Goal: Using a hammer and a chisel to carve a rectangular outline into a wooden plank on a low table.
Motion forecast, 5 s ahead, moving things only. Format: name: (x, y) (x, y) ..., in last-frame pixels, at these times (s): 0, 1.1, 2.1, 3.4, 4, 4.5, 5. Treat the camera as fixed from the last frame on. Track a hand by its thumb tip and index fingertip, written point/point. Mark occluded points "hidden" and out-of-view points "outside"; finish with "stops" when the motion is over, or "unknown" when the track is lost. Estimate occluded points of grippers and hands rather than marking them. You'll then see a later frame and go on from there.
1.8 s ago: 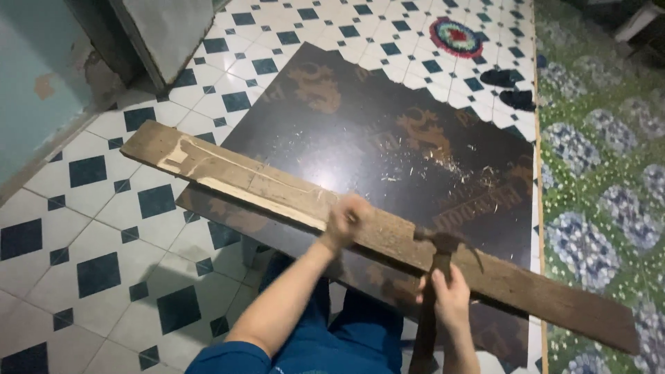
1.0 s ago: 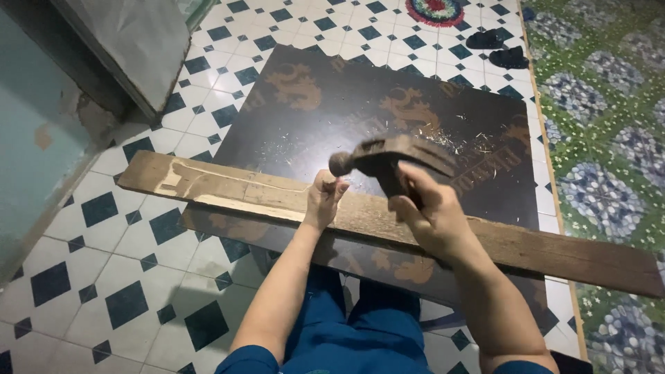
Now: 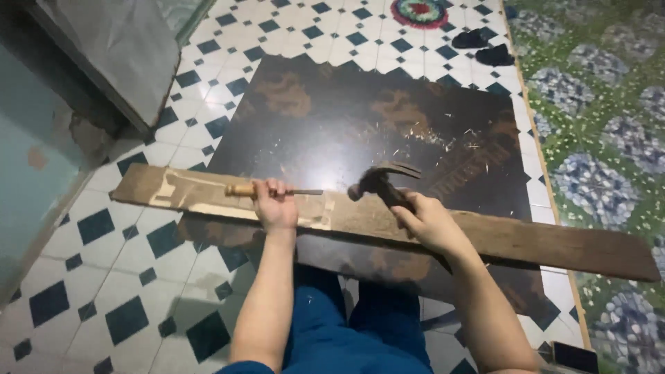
claw hammer with dark wooden handle: (393, 197) (348, 205) (424, 230) (248, 163) (342, 175) (391, 212) (426, 261)
chisel with orange wooden handle: (270, 191) hidden (280, 199) (293, 199) (270, 206) (331, 236) (277, 188)
left hand: (257, 174)/(267, 188) (330, 196)/(326, 204) (272, 192)/(277, 190) (304, 196)/(295, 203) (274, 199)/(269, 200) (326, 238)/(341, 221) (288, 192)/(299, 179)
right hand: (392, 206)/(393, 204) (347, 214)/(350, 204) (419, 227)/(418, 215) (227, 180)/(228, 183) (331, 192)/(310, 180) (395, 239)/(384, 211) (421, 263)/(419, 250)

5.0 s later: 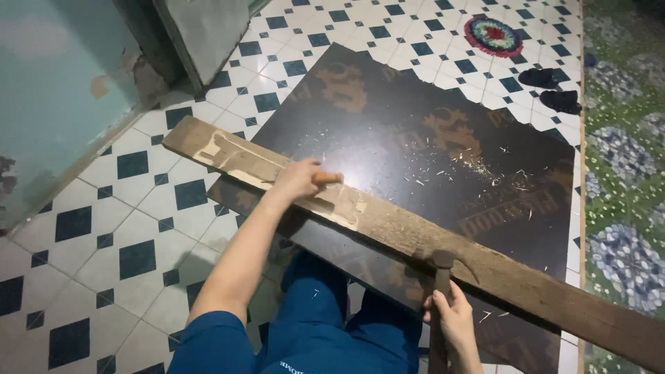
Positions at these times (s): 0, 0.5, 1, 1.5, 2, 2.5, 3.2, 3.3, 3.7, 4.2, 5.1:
claw hammer with dark wooden handle: (441, 291) (443, 285) (474, 296) (459, 277) (463, 291) (469, 288) (461, 282) (461, 282) (452, 273) (468, 287) (426, 239)
chisel with orange wooden handle: (315, 178) (386, 226) (397, 232) (391, 223) (387, 212) (396, 225) (380, 221) (381, 220) (381, 222) (307, 196) (343, 193)
left hand: (324, 184)/(338, 175) (406, 236)/(411, 233) (429, 246)/(410, 239) (392, 218)/(408, 226) (389, 207)/(397, 214) (416, 230)/(409, 222) (396, 228)/(388, 229) (395, 223)/(386, 223) (399, 220)/(384, 226) (300, 190)/(309, 198) (362, 200)/(360, 197)
right hand: (436, 292)/(436, 279) (435, 292)/(442, 278) (466, 296)/(468, 293) (450, 283)/(456, 273) (455, 292)/(452, 296) (460, 294)/(467, 290) (449, 288)/(467, 264) (447, 288)/(467, 260) (436, 285)/(451, 252) (459, 291)/(461, 294) (412, 250)/(418, 227)

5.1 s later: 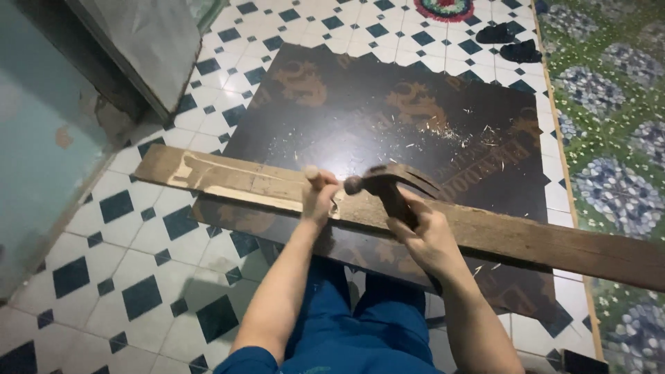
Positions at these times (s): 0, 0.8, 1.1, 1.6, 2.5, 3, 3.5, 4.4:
claw hammer with dark wooden handle: (399, 208) (402, 211) (424, 238) (419, 242) (410, 221) (378, 214) (450, 227) (418, 227)
chisel with orange wooden handle: (319, 185) (311, 202) (320, 209) (315, 209) (333, 210) (336, 207) (313, 208) (314, 209)
left hand: (339, 187)/(336, 184) (333, 187)/(326, 183) (327, 211)/(322, 208) (326, 210)/(325, 205) (345, 210)/(347, 210) (342, 212)/(344, 204) (332, 210)/(332, 204) (331, 212)/(329, 210)
right hand: (387, 222)/(390, 199) (398, 227)/(399, 198) (420, 246)/(430, 233) (414, 254)/(422, 239) (396, 231)/(400, 214) (379, 229)/(388, 225) (438, 229)/(438, 225) (409, 243)/(416, 208)

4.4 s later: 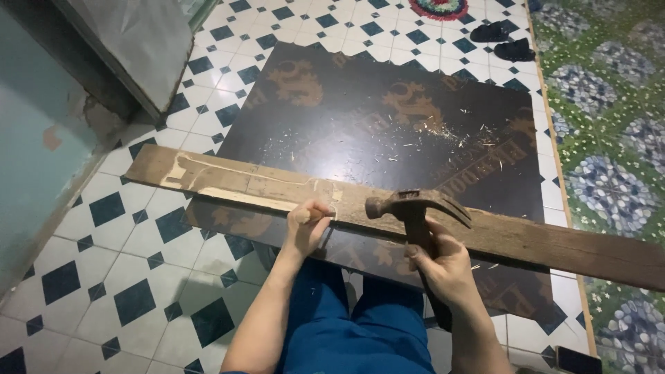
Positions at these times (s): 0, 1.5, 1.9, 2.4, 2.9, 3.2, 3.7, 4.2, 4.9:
claw hammer with dark wooden handle: (420, 235) (420, 220) (367, 219) (424, 235) (409, 249) (394, 224) (368, 223) (397, 225) (414, 243)
left hand: (330, 217)/(328, 215) (334, 214)/(334, 212) (339, 218)/(337, 214) (326, 212)/(324, 213) (327, 224)/(329, 223) (335, 216)/(336, 213) (349, 211)/(347, 211) (332, 208)/(330, 206) (327, 215)/(327, 208)
right hand: (411, 251)/(418, 215) (395, 225)/(397, 213) (364, 226)/(366, 218) (407, 248)/(413, 247) (402, 261)/(403, 245) (382, 242)/(388, 212) (369, 232)/(377, 228) (395, 240)/(394, 214) (406, 264)/(409, 234)

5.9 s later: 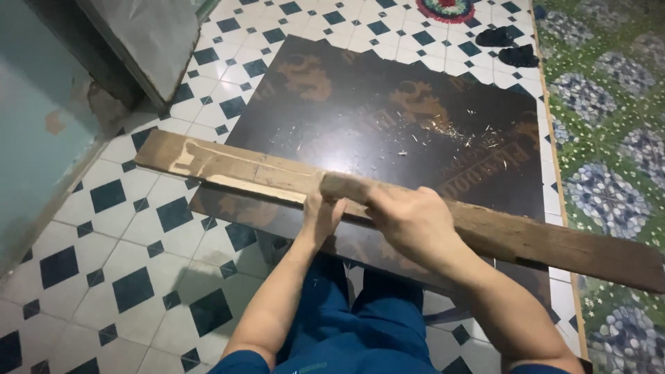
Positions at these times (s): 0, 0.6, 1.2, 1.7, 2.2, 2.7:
claw hammer with dark wooden handle: (366, 197) (420, 225) (419, 232) (413, 231) (382, 247) (445, 233)
chisel with orange wooden handle: (323, 205) (319, 210) (329, 223) (336, 219) (337, 211) (382, 221)
left hand: (338, 200)/(339, 201) (332, 207)/(332, 207) (342, 218)/(339, 220) (344, 216)/(342, 218) (350, 212)/(348, 220) (381, 229)/(384, 228)
right hand: (371, 208)/(355, 185) (412, 237)/(416, 202) (415, 250)/(413, 220) (411, 252)/(413, 231) (401, 247)/(382, 226) (435, 252)/(442, 219)

